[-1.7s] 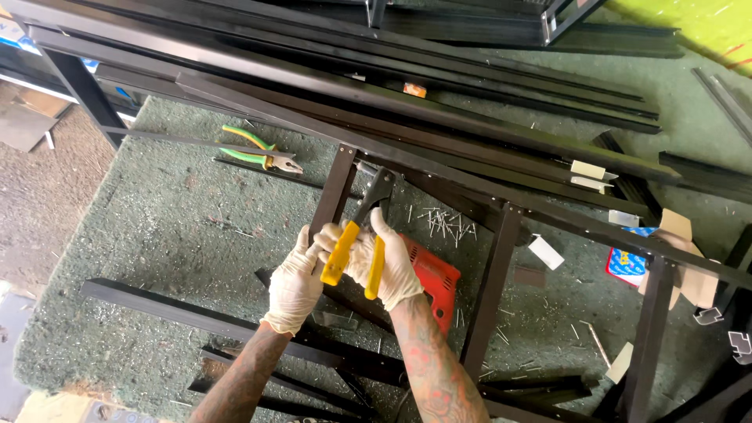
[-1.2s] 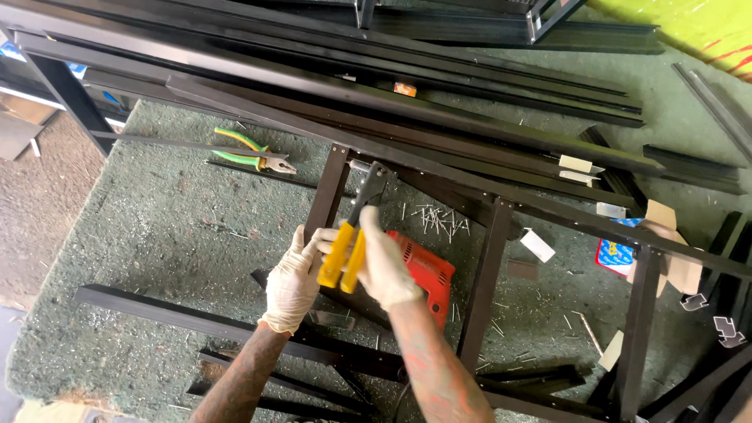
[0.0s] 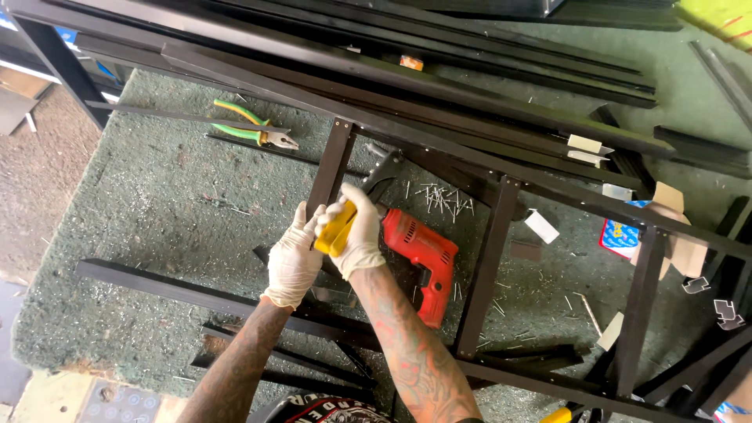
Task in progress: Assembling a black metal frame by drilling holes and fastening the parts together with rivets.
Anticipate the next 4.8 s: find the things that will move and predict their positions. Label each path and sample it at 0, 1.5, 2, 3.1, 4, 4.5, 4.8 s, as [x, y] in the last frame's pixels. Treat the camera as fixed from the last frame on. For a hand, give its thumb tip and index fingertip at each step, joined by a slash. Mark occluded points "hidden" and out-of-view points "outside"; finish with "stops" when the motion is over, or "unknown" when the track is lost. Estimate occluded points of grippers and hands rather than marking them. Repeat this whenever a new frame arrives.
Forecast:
yellow-handled rivet gun: [358, 202] hidden [401, 311] [368, 286] stops
left hand: [317, 242]/[320, 208] [352, 123]/[355, 124] [356, 142]/[354, 130] [334, 242]/[327, 209] [321, 248]/[301, 199] [313, 256]/[300, 204] [315, 258]/[301, 207]

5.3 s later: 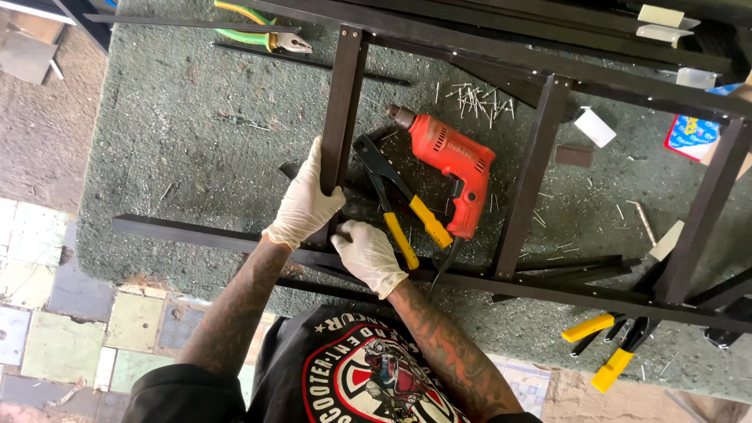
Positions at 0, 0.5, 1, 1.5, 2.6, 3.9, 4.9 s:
red electric drill: [455, 155] [455, 155] [455, 155] [455, 155] [455, 155] [480, 165] [472, 242]
black ladder-like metal frame: [531, 176] [540, 177] [545, 176] [538, 177] [530, 179] [530, 157] [542, 152]
left hand: [338, 190]/[320, 136] [341, 192]/[320, 138] [347, 186]/[328, 125] [349, 184]/[336, 135] [346, 179]/[333, 129] [343, 184]/[330, 131] [354, 128]/[349, 77]
right hand: [334, 236]/[338, 230] [323, 259]/[327, 230] [327, 260]/[331, 222] [329, 237]/[331, 234] [328, 240]/[333, 239] [475, 164]/[479, 170] [483, 252]/[472, 240]

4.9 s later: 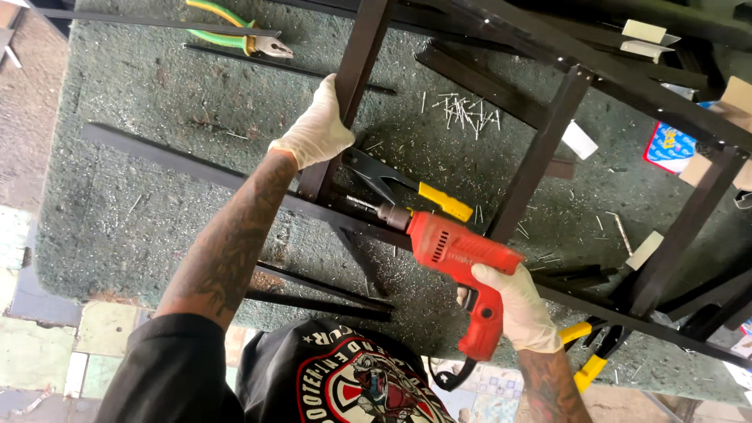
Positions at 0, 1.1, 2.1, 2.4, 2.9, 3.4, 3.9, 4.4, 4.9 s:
red electric drill: [463, 254] [434, 230] [430, 229] stops
left hand: [343, 135]/[337, 81] [349, 135]/[353, 87] [348, 142]/[349, 81] [349, 137]/[353, 81] [345, 136]/[352, 80] [345, 136]/[352, 79] [347, 134]/[352, 84] stops
right hand: [476, 268]/[464, 253] [452, 231]/[440, 227] [446, 227]/[438, 225] [445, 230]/[436, 224] stops

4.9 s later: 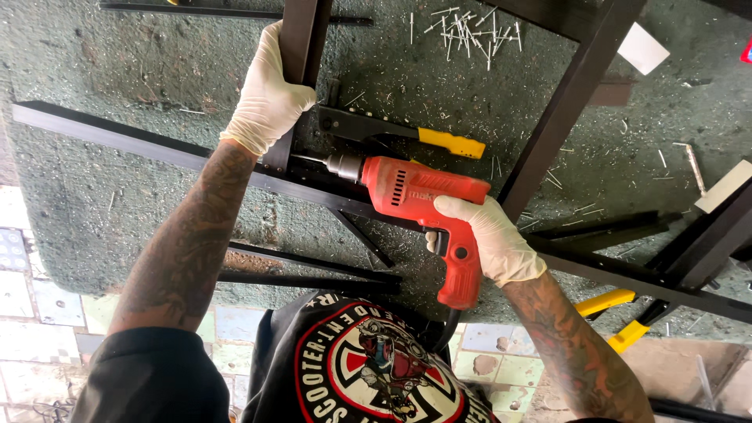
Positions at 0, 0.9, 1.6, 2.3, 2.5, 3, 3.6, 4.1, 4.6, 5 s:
left hand: [305, 94]/[302, 32] [298, 114]/[302, 81] [300, 117]/[302, 87] [299, 114]/[303, 85] [300, 114]/[304, 84] [301, 117]/[305, 91] [311, 122]/[289, 118] [319, 119]/[298, 135] stops
right hand: [440, 201]/[427, 191] [442, 201]/[427, 194] [440, 202]/[429, 195] [439, 200]/[429, 195] [439, 201]/[429, 194] [440, 203]/[429, 195] [429, 206]/[430, 200] [428, 211]/[429, 203] [423, 204]/[429, 197] [423, 207]/[428, 200]

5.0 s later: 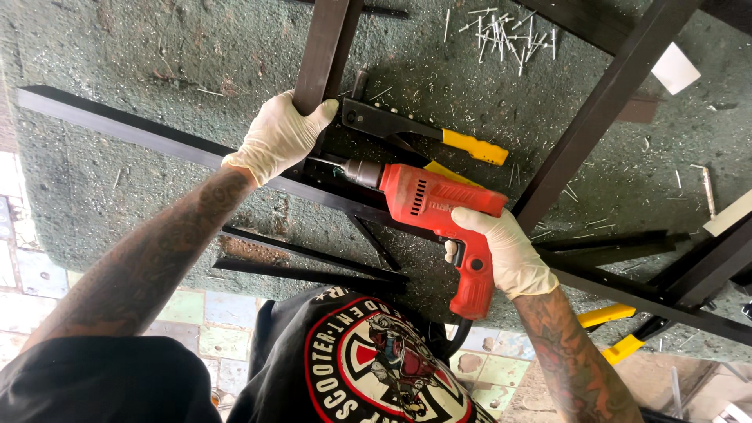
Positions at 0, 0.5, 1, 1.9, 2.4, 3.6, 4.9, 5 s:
red electric drill: [444, 204] [444, 207] [444, 208] [445, 209] [444, 208] [444, 208] [521, 170] [521, 138]
right hand: [446, 211]/[450, 203] [445, 213]/[449, 203] [445, 215]/[450, 205] [445, 213]/[449, 202] [446, 214]/[450, 202] [446, 215]/[450, 205] [521, 180]/[521, 171] [526, 146]/[521, 144]

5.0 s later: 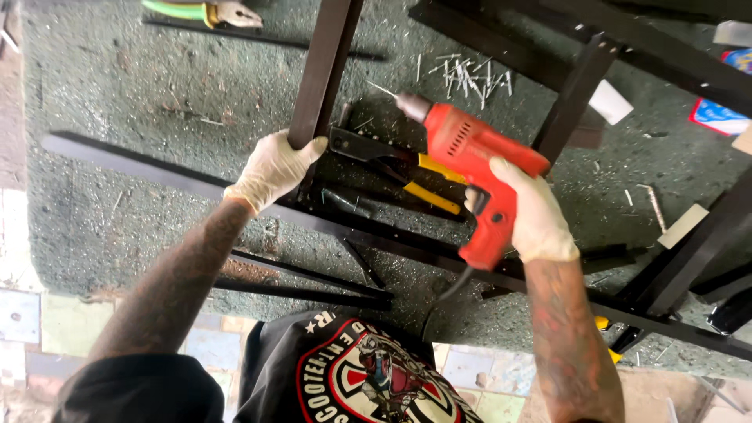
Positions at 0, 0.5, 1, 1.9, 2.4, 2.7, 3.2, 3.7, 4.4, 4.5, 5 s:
yellow-handled rivet gun: [394, 165] [394, 165] [389, 159] [432, 164] [323, 268] [312, 272] [334, 296] [338, 297] [339, 324] [336, 324] [324, 325]
red electric drill: [484, 156] [440, 116] stops
black ladder-like metal frame: [552, 141] [538, 151] stops
small silver rivet: hidden hidden hidden hidden hidden hidden hidden [475, 74] [411, 184] [372, 260] [357, 305]
left hand: [332, 145]/[312, 156] [331, 143]/[306, 151] [294, 141]/[268, 132] [321, 258]/[308, 208] [373, 287]/[351, 250] [340, 294]/[332, 267] [363, 315]/[349, 286] [368, 316]/[354, 291] [383, 329]/[370, 311] [383, 328]/[369, 310] [377, 324]/[356, 305]
right hand: [488, 161]/[486, 162] [453, 95]/[447, 124] [384, 180]/[400, 170] [416, 186]/[438, 191] [356, 286]/[377, 273] [386, 215]/[403, 164] [477, 83]/[476, 71] [477, 80]/[476, 79] [422, 169]/[416, 164] [379, 255]/[376, 247] [357, 304]/[354, 297]

